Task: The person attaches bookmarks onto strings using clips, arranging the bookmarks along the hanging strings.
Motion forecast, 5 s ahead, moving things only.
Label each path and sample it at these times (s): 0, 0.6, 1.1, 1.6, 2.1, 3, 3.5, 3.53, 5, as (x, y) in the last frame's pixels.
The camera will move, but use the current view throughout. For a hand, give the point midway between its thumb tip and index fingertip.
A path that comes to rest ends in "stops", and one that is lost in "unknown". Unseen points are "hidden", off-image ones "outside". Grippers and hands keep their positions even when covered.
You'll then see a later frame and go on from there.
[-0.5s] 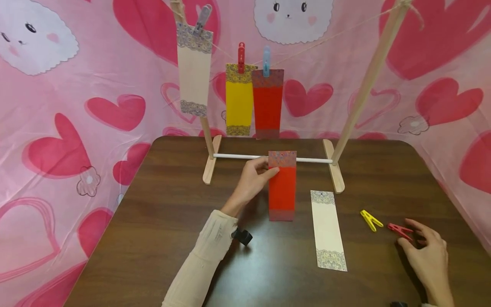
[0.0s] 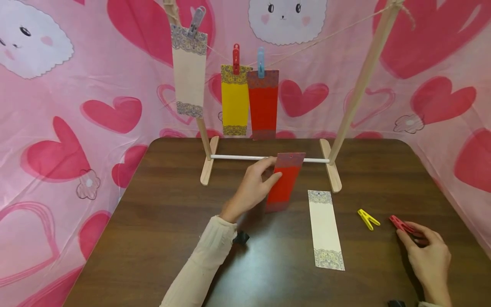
red bookmark: (283, 182) (293, 182) (292, 167) (291, 154) (287, 138) (293, 117) (289, 131) (288, 132) (279, 127)
red clothespin: (402, 226) (397, 213) (400, 208) (387, 180) (356, 145) (318, 39) (305, 68) (304, 71) (289, 87)
left hand: (284, 171) (291, 176) (290, 161) (289, 147) (283, 132) (291, 109) (287, 123) (286, 123) (274, 125)
right hand: (407, 230) (405, 220) (410, 207) (392, 181) (365, 146) (325, 30) (306, 61) (306, 63) (287, 82)

